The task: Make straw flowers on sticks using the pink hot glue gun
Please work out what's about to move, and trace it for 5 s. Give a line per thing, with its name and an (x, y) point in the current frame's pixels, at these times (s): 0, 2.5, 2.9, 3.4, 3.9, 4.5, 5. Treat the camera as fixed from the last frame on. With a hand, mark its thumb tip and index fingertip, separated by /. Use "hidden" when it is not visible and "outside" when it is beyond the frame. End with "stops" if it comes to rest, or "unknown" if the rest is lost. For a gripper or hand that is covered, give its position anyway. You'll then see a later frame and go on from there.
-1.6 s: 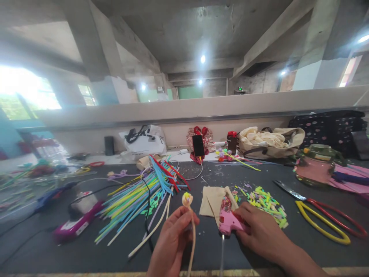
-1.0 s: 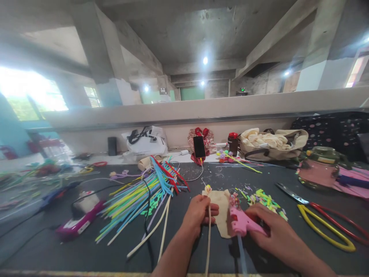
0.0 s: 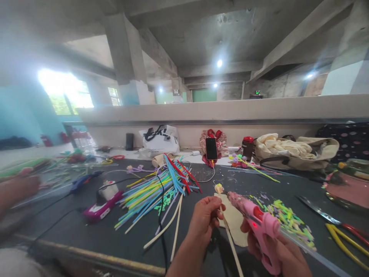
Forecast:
pink hot glue gun: (261, 225) (272, 225) (240, 227) (242, 234) stops
flower bud on a cream stem: (225, 218) (224, 214) (212, 207) (215, 210) (217, 210) (219, 210) (226, 213)
left hand: (221, 199)/(220, 205) (218, 198)/(217, 201) (209, 193)/(212, 198) (212, 196)/(214, 199) (213, 197)/(216, 198) (218, 198)/(219, 201) (224, 200)/(223, 205)
right hand: (263, 230)/(246, 224) (271, 227)/(259, 235) (250, 237)/(246, 228) (328, 225)/(328, 233) (314, 228)/(305, 231) (307, 215)/(307, 220) (258, 200)/(255, 201)

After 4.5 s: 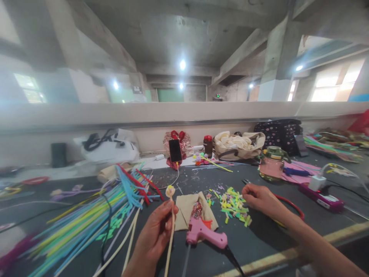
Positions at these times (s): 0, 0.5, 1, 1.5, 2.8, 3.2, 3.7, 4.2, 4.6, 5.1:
flower bud on a cream stem: (174, 218) (181, 219) (187, 220) (179, 224) (165, 232) (163, 236) (162, 239) (165, 240) (170, 245) (173, 251)
short pale straw piece: hidden hidden hidden (179, 205) (167, 214) (167, 214) (165, 216) (168, 217) hidden hidden
left hand: (174, 204)/(174, 208) (179, 206)/(178, 211) (187, 206)/(188, 213) (176, 211)/(176, 213) (163, 216)/(163, 221) (163, 219)/(164, 224) (163, 222)/(163, 225) (166, 224)/(165, 226) (171, 232)/(173, 246) (177, 238)/(177, 253)
right hand: (246, 197)/(246, 201) (212, 194)/(210, 197) (210, 193)/(207, 188) (181, 207)/(181, 199) (169, 218)/(171, 222) (167, 221)/(170, 223) (168, 217)/(169, 224) (173, 220)/(170, 228) (184, 209)/(182, 215) (180, 218)/(178, 224)

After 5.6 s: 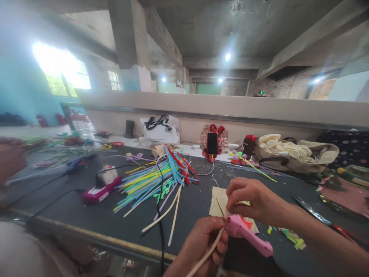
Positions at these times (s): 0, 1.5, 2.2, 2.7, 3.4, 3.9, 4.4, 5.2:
flower bud on a cream stem: (221, 232) (217, 228) (209, 210) (206, 202) (208, 200) (201, 201) (199, 201) (204, 206)
left hand: (223, 224)/(226, 236) (220, 217)/(223, 230) (208, 204)/(207, 209) (208, 198)/(201, 199) (208, 200)/(205, 203) (202, 193)/(201, 198) (198, 194)/(203, 200) (203, 201)/(202, 201)
right hand: (230, 209)/(230, 216) (235, 199)/(227, 202) (211, 210)/(210, 197) (217, 200)/(214, 202) (214, 197)/(213, 206) (215, 202)/(216, 214) unknown

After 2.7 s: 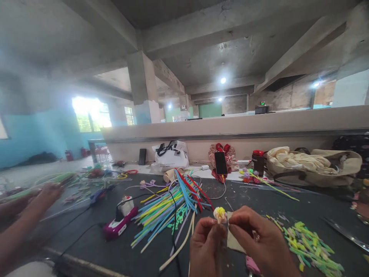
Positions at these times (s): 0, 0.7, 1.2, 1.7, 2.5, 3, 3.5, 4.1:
flower bud on a cream stem: (220, 229) (222, 227) (216, 229) (214, 229) (219, 235) (215, 234) (217, 238) (223, 242)
left hand: (221, 225)/(215, 227) (222, 227)/(220, 230) (216, 220)/(216, 226) (212, 221)/(217, 227) (217, 228)/(217, 229) (217, 233)/(213, 236) (220, 231)/(216, 238) (222, 237)/(222, 243)
right hand: (230, 227)/(228, 229) (227, 224)/(227, 234) (228, 229)/(231, 243) unknown

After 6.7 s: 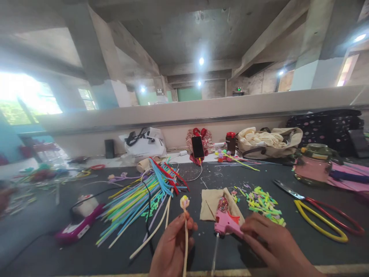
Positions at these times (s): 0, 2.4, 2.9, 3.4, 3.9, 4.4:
pink hot glue gun: (226, 222) hidden hidden (243, 218) (224, 224) (227, 228)
flower bud on a cream stem: (186, 227) (209, 213) (208, 213) (206, 214) (197, 209) (201, 211)
left hand: (185, 219)/(186, 219) (203, 201)/(206, 202) (203, 200)/(207, 202) (198, 198)/(200, 199) (195, 197)/(198, 197) (197, 199)/(201, 199)

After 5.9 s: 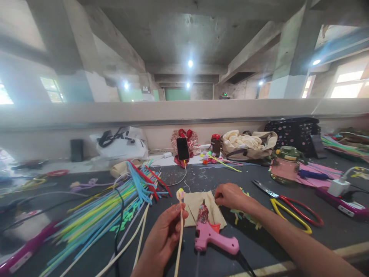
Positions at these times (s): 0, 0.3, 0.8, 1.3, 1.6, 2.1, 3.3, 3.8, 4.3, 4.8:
flower bud on a cream stem: (182, 220) (182, 221) (187, 222) (185, 224) (185, 226) (184, 229) (184, 233) (183, 232) (186, 237) (188, 237)
short pale straw piece: hidden hidden (201, 202) (185, 213) (185, 212) (185, 213) (187, 220) (184, 218) hidden hidden
left hand: (183, 206)/(184, 208) (184, 207)/(184, 207) (187, 208)/(187, 211) (184, 211)/(187, 214) (185, 211)/(188, 217) (183, 213)/(186, 219) (183, 217)/(188, 232) (184, 216)/(186, 227) (187, 225)/(188, 236) (189, 228)/(191, 232)
right hand: (217, 199)/(217, 198) (219, 193)/(219, 193) (205, 203)/(202, 203) (193, 212)/(189, 220) (190, 213)/(188, 220) (186, 216)/(187, 218) (188, 219)/(189, 223) (189, 219)/(186, 223) (202, 200)/(202, 207) (227, 191)/(225, 194)

